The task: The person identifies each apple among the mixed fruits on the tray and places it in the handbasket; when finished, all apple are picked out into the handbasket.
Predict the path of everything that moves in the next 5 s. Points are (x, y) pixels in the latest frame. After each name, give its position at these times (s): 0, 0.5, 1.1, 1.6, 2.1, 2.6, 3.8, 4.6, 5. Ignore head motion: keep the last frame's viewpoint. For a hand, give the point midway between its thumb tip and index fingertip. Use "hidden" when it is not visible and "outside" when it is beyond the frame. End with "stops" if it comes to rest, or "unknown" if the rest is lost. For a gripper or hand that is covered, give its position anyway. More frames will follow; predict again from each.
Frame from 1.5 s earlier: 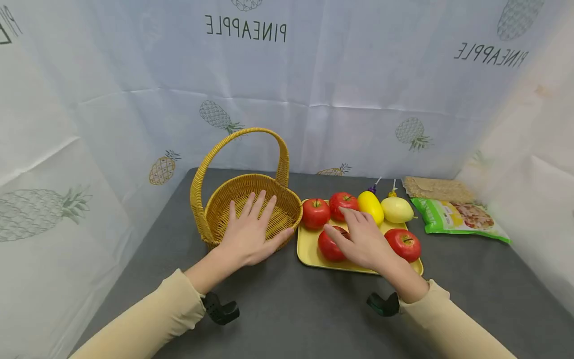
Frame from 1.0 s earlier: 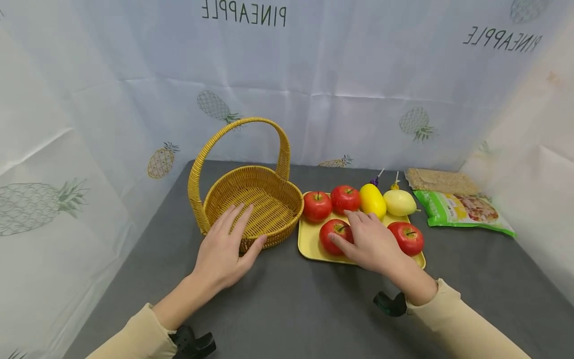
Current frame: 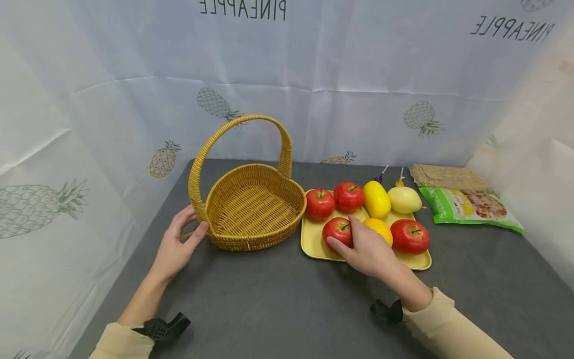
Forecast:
red apple: (338, 234) (333, 238) (327, 239) (331, 221) (316, 211) (295, 207) (268, 195) (260, 187) (260, 189)
right hand: (338, 232) (332, 234) (328, 233) (332, 216) (319, 206) (294, 202) (265, 191) (257, 180) (254, 183)

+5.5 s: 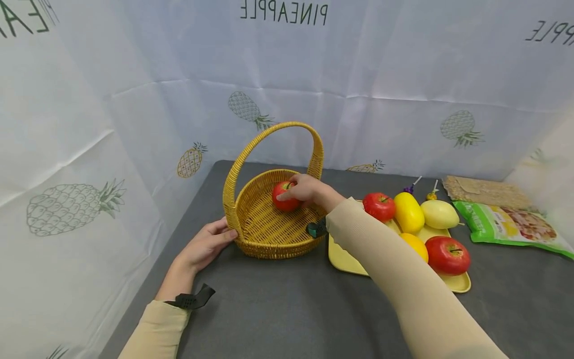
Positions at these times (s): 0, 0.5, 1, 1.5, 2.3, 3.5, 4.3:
right hand: (282, 188) (285, 185) (291, 189) (312, 193) (353, 202) (353, 206) (348, 206)

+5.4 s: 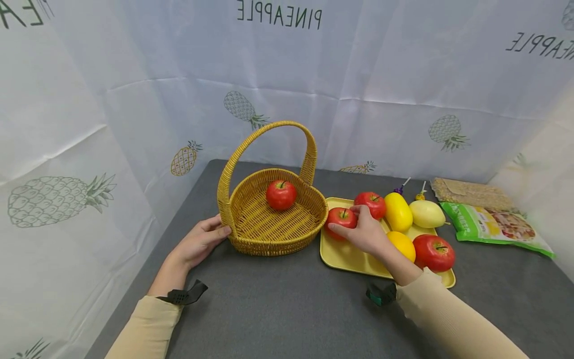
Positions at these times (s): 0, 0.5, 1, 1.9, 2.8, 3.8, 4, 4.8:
red apple: (342, 223) (345, 219) (346, 209) (317, 202) (287, 199) (271, 205) (269, 207) (258, 208)
right hand: (343, 218) (349, 213) (350, 202) (319, 195) (284, 196) (266, 200) (263, 202) (252, 203)

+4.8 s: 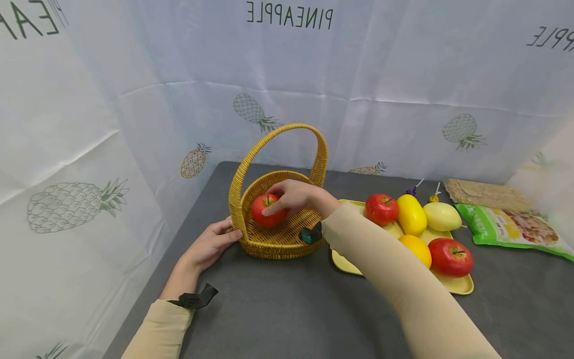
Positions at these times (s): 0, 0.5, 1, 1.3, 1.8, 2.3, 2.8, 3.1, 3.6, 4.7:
right hand: (262, 206) (259, 206) (263, 202) (274, 203) (295, 205) (314, 213) (333, 225) (350, 237) (378, 236) (469, 239)

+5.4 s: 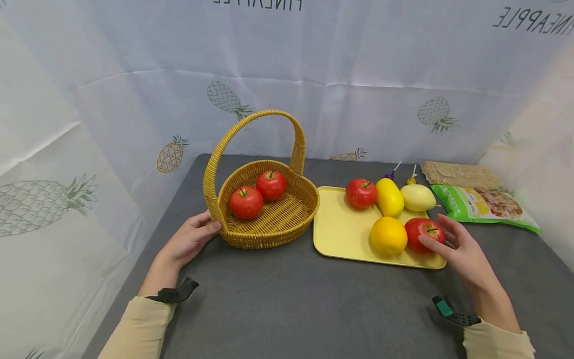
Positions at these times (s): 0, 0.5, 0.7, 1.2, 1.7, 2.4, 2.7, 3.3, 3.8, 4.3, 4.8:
large red apple: (424, 236) (425, 236) (426, 236) (426, 237) (434, 228) (417, 223) (404, 218) (369, 206) (343, 210) (328, 209) (308, 207)
right hand: (436, 226) (433, 229) (434, 230) (438, 231) (447, 225) (427, 218) (411, 212) (374, 201) (345, 204) (329, 204) (310, 203)

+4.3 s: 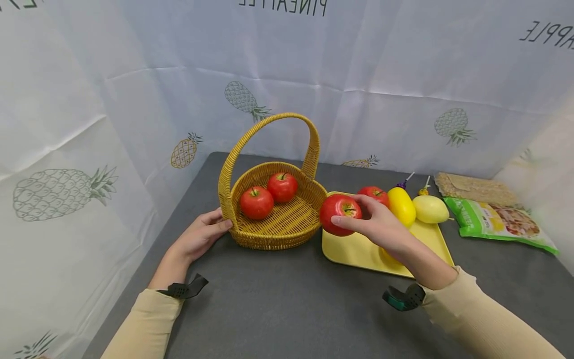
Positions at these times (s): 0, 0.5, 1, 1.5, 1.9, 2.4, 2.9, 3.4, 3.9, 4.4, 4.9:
large red apple: (341, 214) (321, 211) (308, 211) (295, 214) (289, 214) (285, 219) (278, 220) (271, 222) stops
right hand: (341, 209) (322, 207) (308, 207) (294, 208) (286, 210) (280, 216) (275, 220) (268, 224) (264, 221) (268, 218) (282, 212)

